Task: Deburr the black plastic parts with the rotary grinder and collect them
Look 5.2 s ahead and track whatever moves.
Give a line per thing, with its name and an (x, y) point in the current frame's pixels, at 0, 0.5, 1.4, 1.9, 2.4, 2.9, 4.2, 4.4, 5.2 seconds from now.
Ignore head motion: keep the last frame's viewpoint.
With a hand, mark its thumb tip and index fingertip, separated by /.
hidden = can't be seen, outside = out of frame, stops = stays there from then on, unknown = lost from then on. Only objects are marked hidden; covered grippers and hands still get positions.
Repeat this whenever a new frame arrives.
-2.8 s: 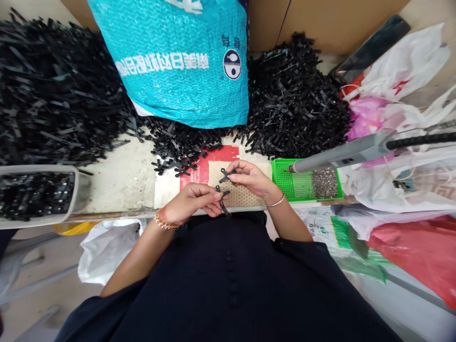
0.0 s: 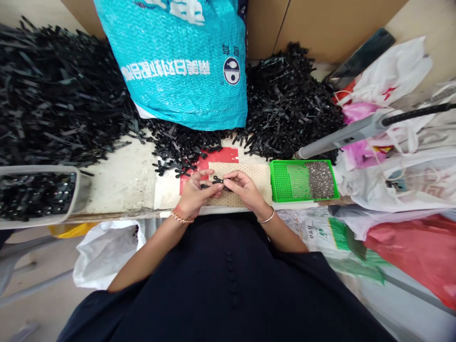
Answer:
grey corded rotary tool: (343, 136) (343, 136) (389, 142) (358, 150) (355, 149) (353, 149) (364, 149) (359, 149) (351, 149)
branched black plastic part: (219, 181) (220, 178) (261, 178) stops
left hand: (226, 186)/(212, 174) (226, 182)/(217, 183) (270, 179)/(261, 178) (273, 180)/(261, 180) (272, 180)/(261, 180) (273, 180)/(261, 180) (270, 179)/(262, 179) stops
right hand: (224, 182)/(225, 178) (224, 188)/(226, 181) (315, 146)/(319, 134) (310, 150)/(304, 146) (308, 149)/(304, 147) (308, 150)/(304, 147) (295, 147)/(294, 136) (299, 144)/(295, 142) (295, 146)/(293, 144)

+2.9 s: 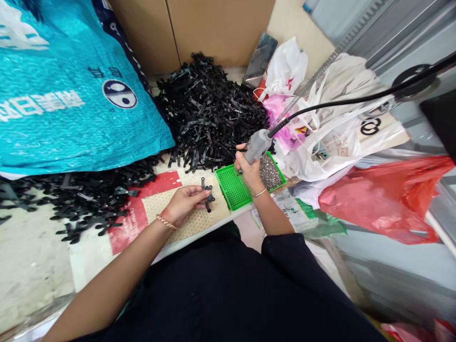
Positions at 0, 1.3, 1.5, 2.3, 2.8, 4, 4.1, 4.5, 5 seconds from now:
grey corded rotary tool: (256, 147) (229, 158) (233, 157) (229, 159) (227, 160) (229, 164) (229, 164) (225, 164) (216, 159)
right hand: (237, 152)/(237, 149) (209, 160)/(211, 146) (214, 155)/(218, 151) (212, 158)/(217, 153) (210, 162)/(214, 157) (211, 163)/(216, 158) (210, 163)/(215, 158) (208, 166)/(213, 160) (197, 168)/(202, 164)

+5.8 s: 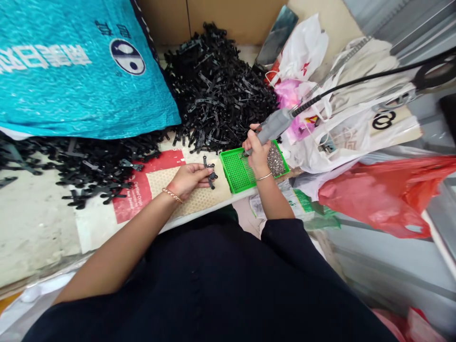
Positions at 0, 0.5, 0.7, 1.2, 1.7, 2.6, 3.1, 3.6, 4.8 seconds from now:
grey corded rotary tool: (271, 128) (268, 129) (268, 129) (266, 130) (257, 142) (248, 146) stops
right hand: (249, 129)/(250, 128) (247, 131)/(249, 129) (247, 131)/(249, 130) (245, 133)/(247, 131) (226, 146)/(227, 142) (217, 151)/(217, 151) (218, 152)/(220, 148) stops

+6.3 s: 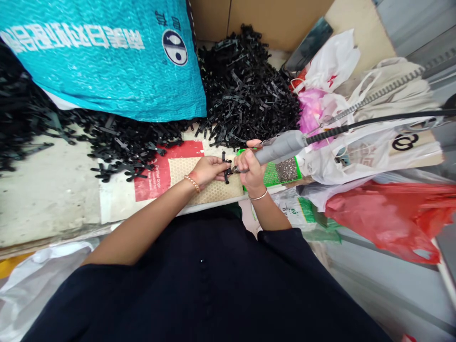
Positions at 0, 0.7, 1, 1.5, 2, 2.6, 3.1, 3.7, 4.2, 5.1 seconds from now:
grey corded rotary tool: (276, 148) (262, 150) (270, 147) (293, 125) (289, 127) (286, 128) (277, 135) (273, 137) (273, 137) (261, 137)
right hand: (247, 149)/(247, 145) (232, 160)/(228, 156) (240, 156)/(235, 146) (272, 125)/(272, 125) (269, 127)/(268, 127) (266, 128)/(267, 128) (249, 133)/(247, 132) (244, 136)/(245, 135) (246, 137)/(245, 136) (231, 144)/(232, 143)

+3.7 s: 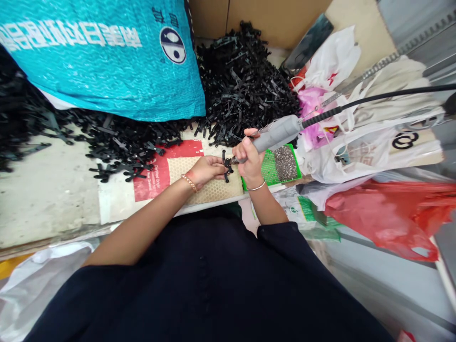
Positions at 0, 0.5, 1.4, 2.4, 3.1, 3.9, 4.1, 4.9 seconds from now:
grey corded rotary tool: (273, 136) (273, 137) (261, 136) (265, 165) (249, 153) (248, 156) (248, 157) (256, 160)
branched black plastic part: (227, 166) (227, 166) (228, 167) (205, 156) hidden hidden hidden hidden
left hand: (232, 172)/(227, 166) (232, 172)/(228, 165) (232, 172)/(227, 166) (213, 140)/(210, 144) unknown
right hand: (244, 135)/(245, 134) (245, 136)/(245, 135) (231, 144)/(231, 143) (254, 162)/(260, 149) (235, 153)/(242, 139) (232, 155)/(239, 143) (230, 157)/(237, 145) (239, 161)/(245, 147)

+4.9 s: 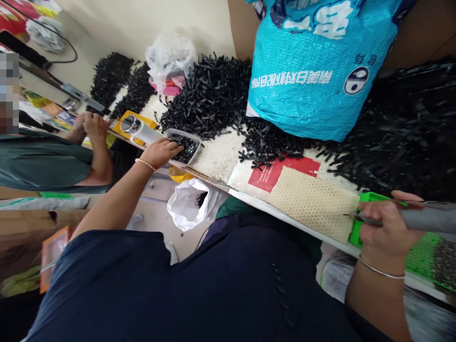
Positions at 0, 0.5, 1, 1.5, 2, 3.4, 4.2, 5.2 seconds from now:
grey corded rotary tool: (413, 219) (398, 210) (380, 196) (387, 199) (387, 199) outside outside outside
left hand: (174, 150)/(184, 153) (178, 150)/(189, 151) (182, 149)/(186, 144) (186, 150)/(189, 145) (191, 151)/(192, 144) (225, 132)/(229, 135) (225, 137)/(227, 139) (211, 118)/(208, 117)
right hand: (380, 206)/(395, 196) (370, 199)/(385, 192) (355, 190)/(371, 182) (356, 192)/(373, 184) (356, 193)/(372, 184) (372, 213)/(455, 214) (351, 172)/(342, 168) (346, 168)/(346, 165)

